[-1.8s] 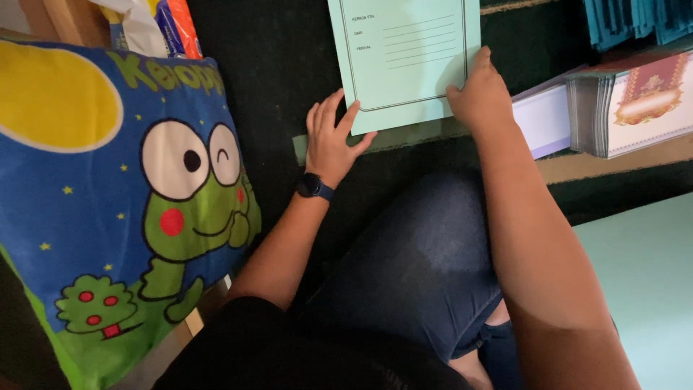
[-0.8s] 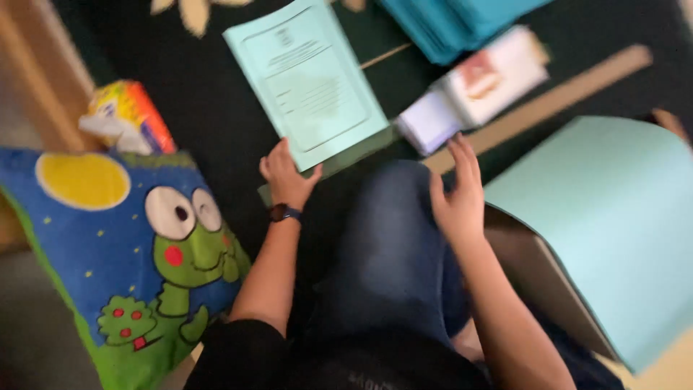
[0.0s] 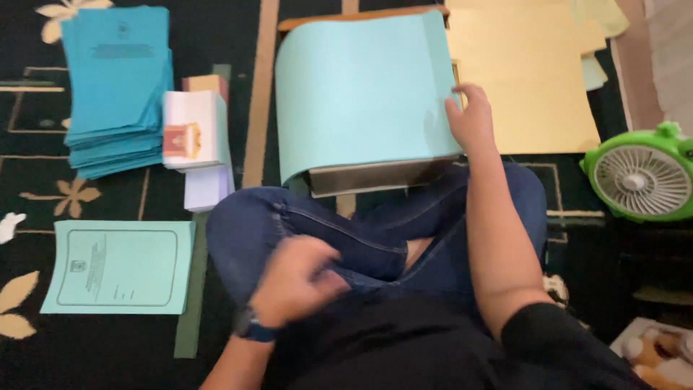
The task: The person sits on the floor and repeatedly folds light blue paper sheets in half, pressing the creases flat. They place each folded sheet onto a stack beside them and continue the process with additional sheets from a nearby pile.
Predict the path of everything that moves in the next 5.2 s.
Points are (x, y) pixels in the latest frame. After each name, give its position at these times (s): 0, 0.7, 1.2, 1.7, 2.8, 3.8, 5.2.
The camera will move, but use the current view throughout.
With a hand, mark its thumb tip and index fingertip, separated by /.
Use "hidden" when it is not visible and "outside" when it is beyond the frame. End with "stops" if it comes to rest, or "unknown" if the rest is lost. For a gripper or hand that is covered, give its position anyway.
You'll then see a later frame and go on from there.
light blue printed paper folder: (366, 95) (366, 102) (373, 98) (366, 115) (345, 113) stops
left hand: (343, 279)/(339, 257) (335, 89)/(335, 79) (313, 98)/(289, 88) (327, 20)/(317, 19) (400, 127)/(399, 125) (434, 97)/(423, 109) (416, 111)/(408, 84)
right hand: (448, 100)/(454, 89) (444, 96)/(446, 99) (433, 105)/(450, 96) (430, 99)/(445, 93) (434, 104)/(440, 110) (436, 112)/(442, 111) (432, 120)/(418, 99)

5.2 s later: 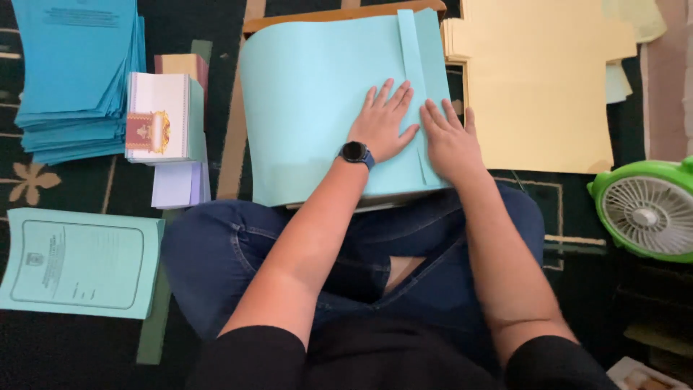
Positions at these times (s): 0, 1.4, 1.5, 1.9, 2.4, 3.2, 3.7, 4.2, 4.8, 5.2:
light blue printed paper folder: (341, 108) (329, 111) (333, 109) (336, 107) (335, 111) (337, 110) (341, 100) (379, 110) (312, 113) (301, 115)
left hand: (418, 125)/(412, 92) (397, 112)/(401, 88) (397, 115)/(397, 86) (389, 111)/(396, 87) (393, 110)/(401, 86) (423, 106)/(411, 109) (415, 97)/(400, 72) (409, 91)/(416, 74) (258, 127)/(247, 99) (247, 130)/(234, 119)
right hand: (435, 136)/(422, 110) (422, 143)/(416, 111) (416, 126)/(415, 94) (397, 54)/(400, 23) (418, 172)/(424, 139) (426, 144)/(433, 129) (427, 136)/(430, 122) (474, 121)/(452, 109) (372, 147)/(382, 132) (364, 154)/(375, 130)

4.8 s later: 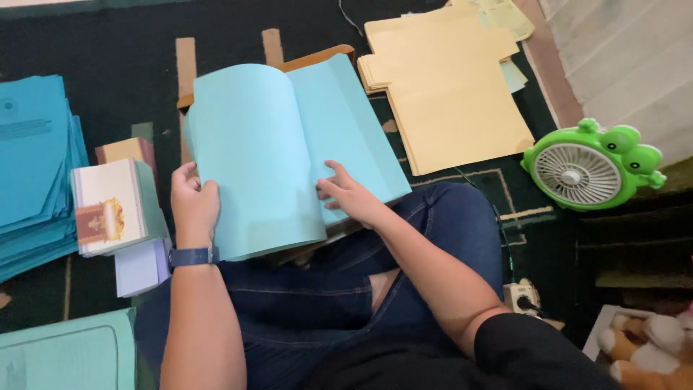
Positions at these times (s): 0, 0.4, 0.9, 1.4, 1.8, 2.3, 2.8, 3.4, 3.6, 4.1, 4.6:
light blue printed paper folder: (258, 163) (249, 167) (263, 161) (271, 156) (273, 156) (274, 157) (275, 158) (273, 155) (271, 155) (274, 158) (277, 158)
left hand: (210, 188)/(194, 166) (202, 194)/(188, 187) (216, 189)/(213, 187) (240, 186)/(209, 160) (282, 173)/(259, 151) (283, 175)/(259, 150) (263, 172)/(252, 157) (243, 173)/(219, 155) (240, 169)/(217, 152) (257, 173)/(235, 152) (259, 170)/(233, 149)
right hand: (318, 179)/(326, 164) (315, 187)/(319, 163) (325, 178)/(327, 154) (317, 194)/(316, 165) (312, 184)/(315, 152) (282, 115)/(285, 88) (333, 206)/(333, 177) (346, 196)/(351, 182) (346, 200)/(352, 185) (316, 161)/(315, 135) (292, 120)/(291, 94)

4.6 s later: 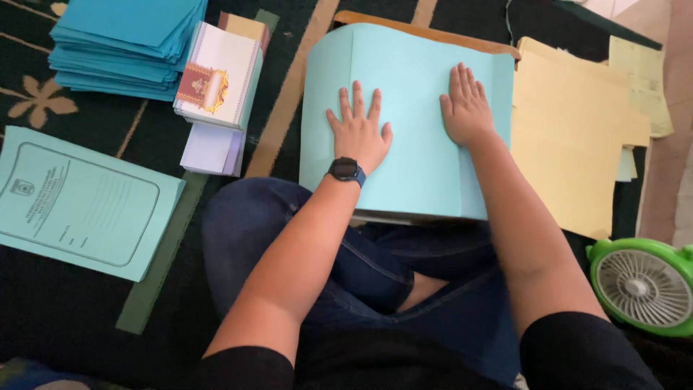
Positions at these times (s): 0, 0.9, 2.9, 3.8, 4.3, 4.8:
light blue printed paper folder: (407, 121) (417, 118) (439, 137) (441, 119) (430, 115) (138, 117)
left hand: (388, 124)/(377, 90) (381, 57)/(363, 25) (410, 161)/(405, 155) (380, 141)/(375, 135) (366, 149)/(365, 133) (107, 218)/(107, 214)
right hand: (444, 94)/(454, 68) (445, 153)/(455, 125) (521, 157)/(492, 136) (484, 172)/(490, 154) (457, 195)/(465, 179) (260, 141)/(250, 135)

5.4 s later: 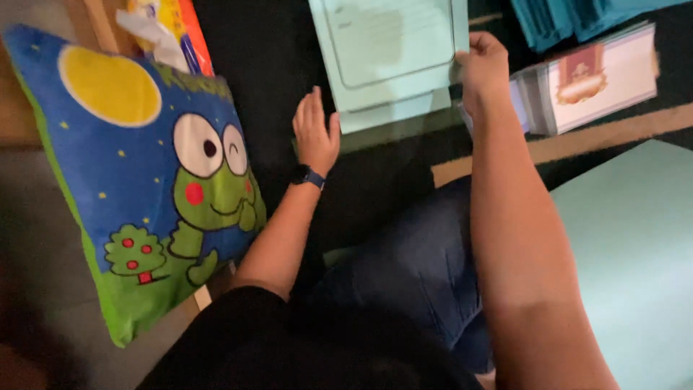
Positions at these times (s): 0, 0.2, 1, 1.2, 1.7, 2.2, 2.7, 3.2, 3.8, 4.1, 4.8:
light blue printed paper folder: (392, 32) (390, 39) (383, 54) (383, 55) (381, 56) (379, 55) (378, 60) (395, 36) (402, 72) stops
light blue printed paper folder: (633, 249) (633, 249) (633, 249) (633, 249) (633, 249) (633, 249) (633, 249) (633, 249) (633, 249) (616, 255) (630, 261)
left hand: (334, 116)/(320, 92) (336, 123)/(320, 96) (355, 138)/(339, 114) (356, 139)/(339, 115) (355, 136)/(341, 114) (355, 135)/(341, 113) (355, 138)/(342, 118) (369, 144)/(357, 123) (629, 268)/(647, 266) outside outside
right hand: (457, 60)/(459, 49) (456, 74)/(454, 62) (443, 93)/(443, 79) (441, 93)/(440, 82) (446, 91)/(441, 82) (433, 111)/(449, 68) (440, 115)/(447, 75) (450, 98)/(479, 56) outside outside outside

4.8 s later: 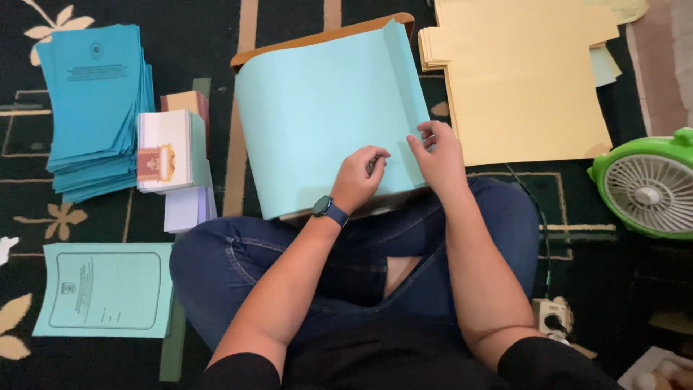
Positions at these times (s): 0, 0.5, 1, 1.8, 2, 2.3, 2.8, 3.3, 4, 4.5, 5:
left hand: (383, 159)/(389, 156) (376, 155)/(384, 149) (377, 159)/(386, 129) (400, 172)/(395, 149) (398, 170)/(395, 147) (397, 172)/(392, 149) (398, 179)/(387, 149) (373, 164)/(374, 145) (368, 164)/(364, 139) (355, 158)/(351, 133) (356, 166)/(358, 140)
right hand: (412, 138)/(419, 130) (412, 133)/(411, 129) (402, 144)/(403, 133) (417, 152)/(417, 121) (412, 151)/(398, 127) (396, 128)/(386, 102) (370, 78)/(370, 52) (387, 113)/(383, 84) (375, 92)/(377, 64) (367, 96)/(377, 65) (392, 170)/(412, 153)

